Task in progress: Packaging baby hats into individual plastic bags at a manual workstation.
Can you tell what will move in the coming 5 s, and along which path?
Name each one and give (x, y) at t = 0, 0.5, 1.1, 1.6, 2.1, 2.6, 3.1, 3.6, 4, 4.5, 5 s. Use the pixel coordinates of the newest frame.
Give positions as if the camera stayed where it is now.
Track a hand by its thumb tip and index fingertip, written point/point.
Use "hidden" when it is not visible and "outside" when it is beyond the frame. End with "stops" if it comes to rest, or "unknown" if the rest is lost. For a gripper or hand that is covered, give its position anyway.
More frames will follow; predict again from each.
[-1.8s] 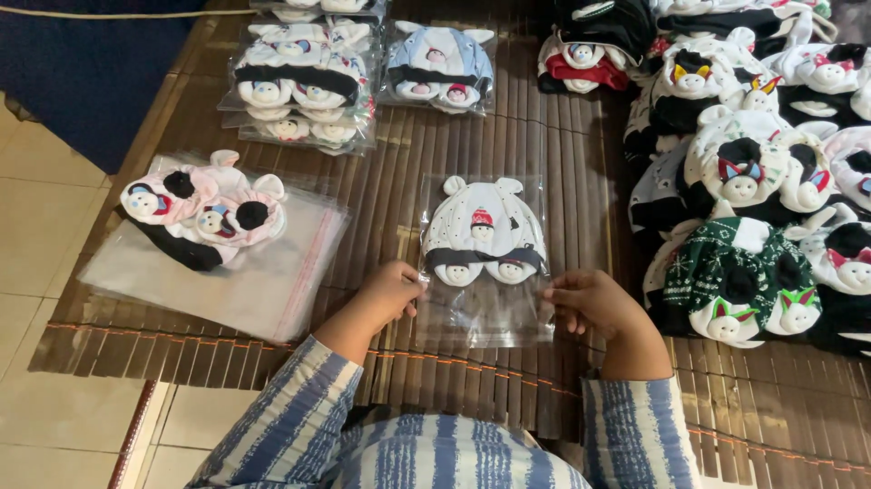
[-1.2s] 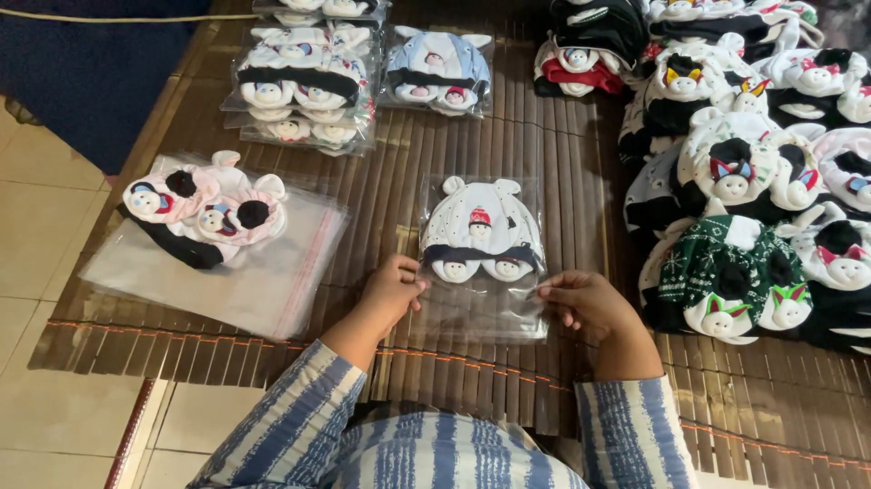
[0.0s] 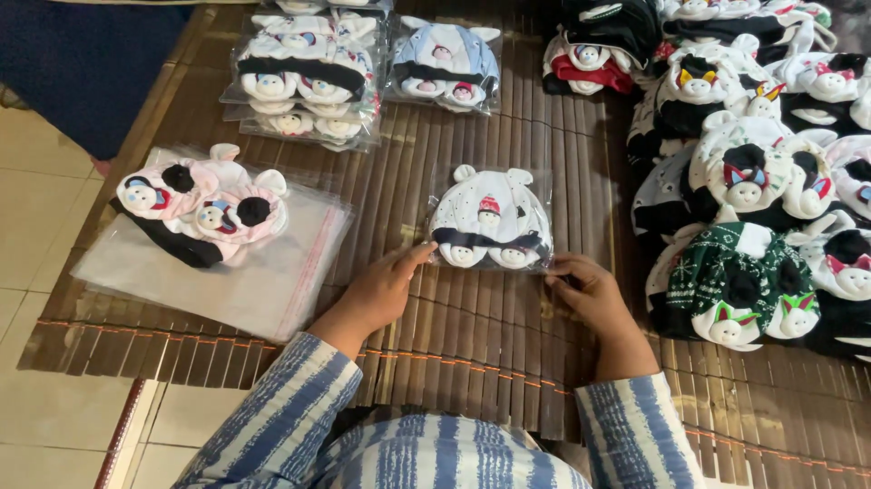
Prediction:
white baby hat set in clear bag: (490, 220) (490, 218) (498, 229) (496, 233) (499, 230) (496, 229) (496, 229) (500, 235) (504, 228) (499, 245) (502, 254)
left hand: (409, 271)/(434, 243) (412, 273)/(427, 234) (415, 272)/(427, 238) (420, 271)/(429, 259) (499, 219)/(501, 182) (496, 221)/(495, 187) (494, 221)/(495, 186) (472, 197)/(466, 169) (422, 204)/(421, 194) (427, 218)/(465, 241) (468, 250)/(458, 228)
right hand: (547, 284)/(549, 275) (549, 272)/(551, 272) (548, 300)/(552, 295) (569, 280)/(573, 270) (502, 217)/(508, 179) (502, 222)/(502, 185) (502, 223)/(503, 189) (539, 209)/(543, 182) (479, 297)/(482, 233) (490, 296)/(488, 253) (495, 325)/(487, 283)

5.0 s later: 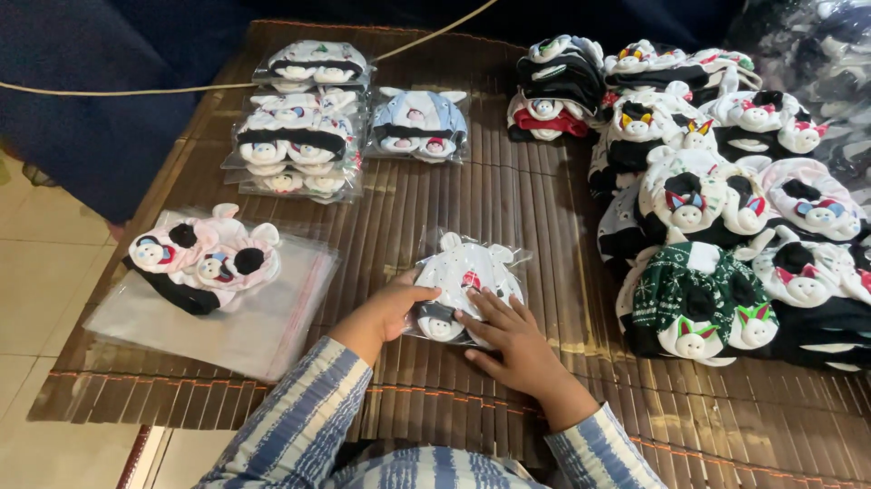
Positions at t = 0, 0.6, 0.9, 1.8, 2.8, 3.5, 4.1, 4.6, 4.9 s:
white baby hat set in clear bag: (468, 289) (436, 98) (434, 116) (424, 116) stops
green patterned baby hat: (685, 288) (685, 288) (685, 288) (685, 288) (707, 290) (707, 294) (681, 281) (478, 237) (454, 256)
green baby bootie: (697, 319) (697, 319) (697, 319) (697, 319) (708, 323) (699, 325) (663, 306) (487, 261) (463, 282)
green baby bootie: (751, 310) (751, 310) (751, 310) (751, 310) (776, 314) (773, 315) (716, 282) (530, 224) (502, 257)
left hand: (441, 288)/(433, 269) (406, 91)/(400, 81) (409, 108)/(397, 95) (501, 258)/(495, 223) (491, 292)/(487, 259) (489, 292)/(486, 260) (495, 298)/(496, 267) (462, 253)/(470, 254) (439, 259)/(405, 237)
right hand: (465, 355)/(455, 316) (500, 322)/(505, 291) (498, 321)/(504, 290) (493, 316)/(497, 289) (743, 329)/(795, 344) (720, 314)/(786, 341) (707, 294)/(737, 283) (503, 232)/(529, 229) (482, 268)/(513, 265)

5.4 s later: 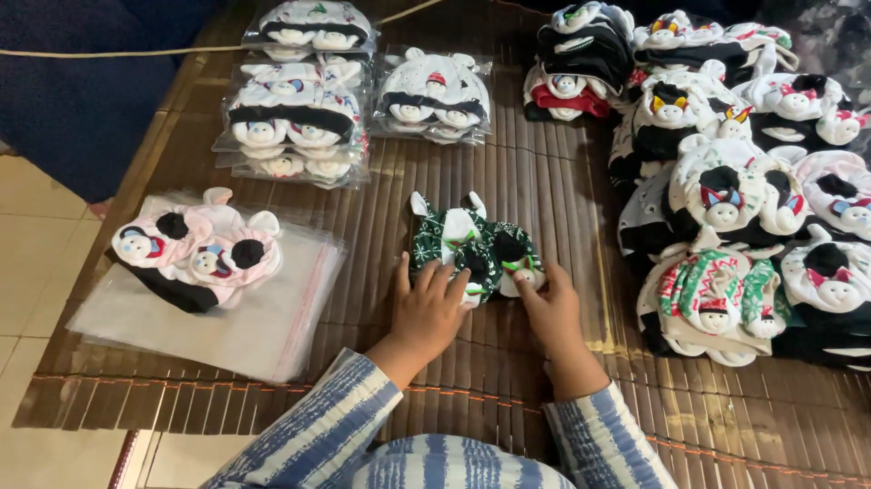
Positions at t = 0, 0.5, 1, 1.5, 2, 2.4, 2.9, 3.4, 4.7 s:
green patterned baby hat: (460, 247) (457, 255) (466, 258) (497, 198) (467, 257) (467, 260) (470, 259) (474, 251) (472, 248)
green baby bootie: (470, 274) (360, 244) (361, 247) (361, 247) (361, 247) (361, 247) (361, 247) (361, 247) (357, 240)
green baby bootie: (516, 262) (558, 259) (564, 260) (564, 260) (564, 260) (558, 262) (577, 256) (482, 292) (503, 289)
left hand: (468, 306)/(467, 271) (399, 279)/(380, 231) (432, 281)/(436, 267) (429, 191)/(439, 168) (420, 283)/(444, 253) (446, 289)/(468, 264) (473, 261)/(477, 249) (472, 251)/(483, 232) (467, 300)/(466, 266)
right hand: (517, 282)/(536, 268) (532, 285)/(547, 248) (518, 286)/(504, 267) (575, 198)/(553, 174) (515, 299)/(491, 265) (559, 313)/(549, 260) (584, 271)/(576, 268) (474, 311)/(459, 288) (363, 294)/(336, 250)

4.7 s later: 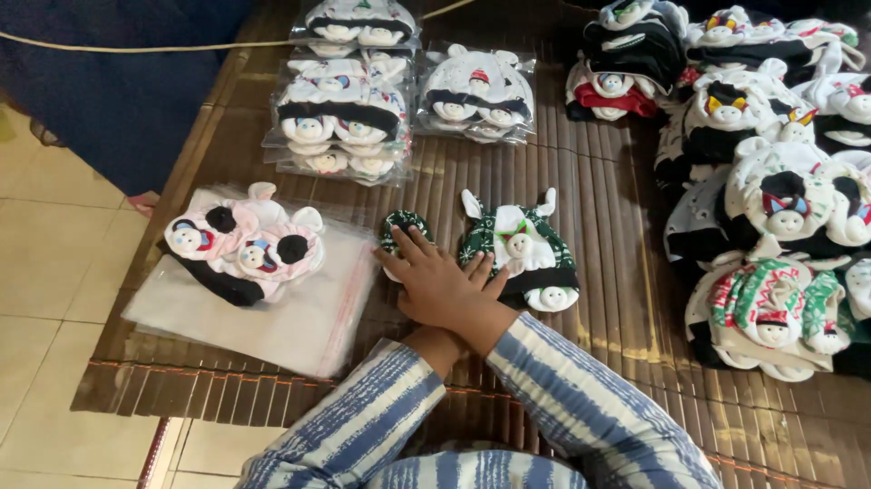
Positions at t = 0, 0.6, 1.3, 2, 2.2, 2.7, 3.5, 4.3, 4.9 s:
green baby bootie: (403, 239) (494, 229) (505, 274) (504, 286) (502, 282) (497, 290) (490, 307) stops
left hand: (508, 303)/(509, 268) (495, 288)/(499, 264) (482, 257)/(478, 249) (476, 270)/(481, 268) (478, 276)/(483, 273) (472, 277)/(484, 268) (461, 286)/(471, 269) (473, 289)/(482, 271) (498, 277)/(494, 230)
right hand: (407, 294)/(382, 249) (507, 240)/(504, 199) (497, 312)/(485, 281) (486, 312)/(487, 278) (478, 310)/(486, 295) (484, 326)/(483, 294) (569, 287)/(572, 280) (569, 300)/(568, 290) (510, 275)/(506, 236)

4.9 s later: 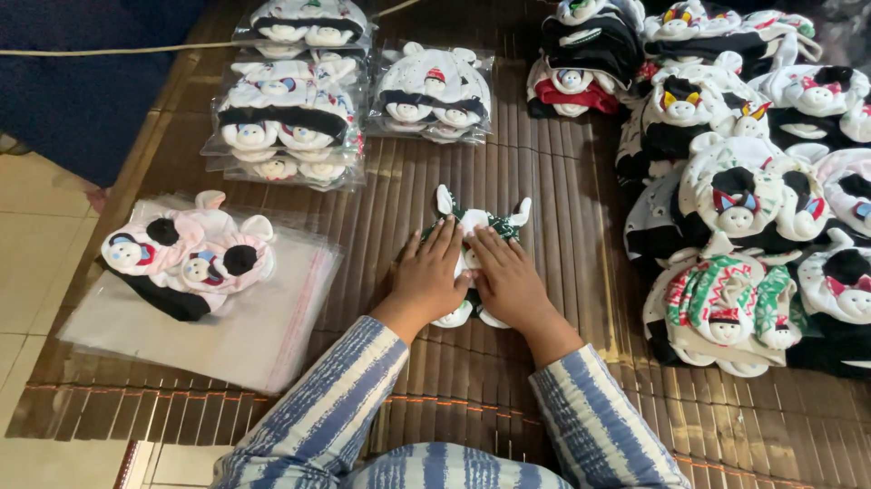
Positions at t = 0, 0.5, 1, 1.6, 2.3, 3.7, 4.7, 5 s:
green patterned baby hat: (475, 254) (480, 250) (468, 260) (468, 260) (468, 260) (482, 247) (537, 254) (537, 254)
green baby bootie: (453, 311) (453, 311) (453, 311) (453, 311) (453, 311) (452, 298) (522, 311) (522, 309)
green baby bootie: (495, 315) (495, 315) (495, 315) (495, 315) (495, 315) (508, 314) (582, 307) (579, 305)
clear plastic bag: hidden hidden (202, 307) (208, 299) (269, 318) (368, 302) (380, 290) (376, 290)
left hand: (463, 275)/(458, 227) (464, 276)/(459, 224) (314, 309)/(290, 265) (254, 328)/(217, 290) (268, 302)/(267, 279) (342, 317)/(328, 280) (360, 289)/(385, 260) (457, 287)/(485, 266)
right hand: (475, 273)/(469, 234) (484, 276)/(487, 230) (495, 285)/(497, 247) (325, 309)/(282, 272) (344, 320)/(342, 320) (504, 277)/(537, 260) (565, 263)/(585, 239) (569, 254)/(591, 246)

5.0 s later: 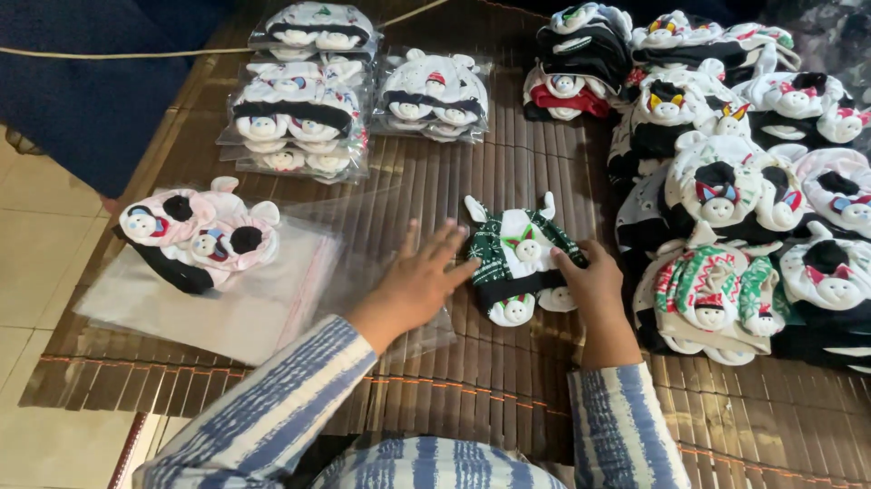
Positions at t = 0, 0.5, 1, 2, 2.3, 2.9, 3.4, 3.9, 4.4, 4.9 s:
green patterned baby hat: (524, 254) (517, 254) (504, 245) (499, 250) (497, 251) (518, 241) (537, 236) (537, 237) (552, 243) (494, 340)
clear plastic bag: (367, 278) (367, 278) (367, 278) (366, 286) (361, 287) (397, 267) (429, 273) (427, 260) (442, 233) (438, 230)
left hand: (445, 282)/(471, 262) (488, 281)/(510, 270) (509, 283)/(518, 260) (387, 378)/(387, 331) (365, 364)/(367, 342) (406, 341)/(438, 338) (417, 351)/(435, 357) (414, 333)/(425, 327) (437, 306)/(456, 292) (451, 287)/(458, 293)
right hand: (555, 254)/(577, 247) (541, 270)/(566, 250) (525, 267)/(536, 240) (518, 291)/(518, 248) (522, 292)/(521, 248) (538, 278)/(547, 238) (553, 269)/(567, 232) (552, 272)/(563, 236) (573, 285)/(586, 243) (535, 366)/(523, 325)

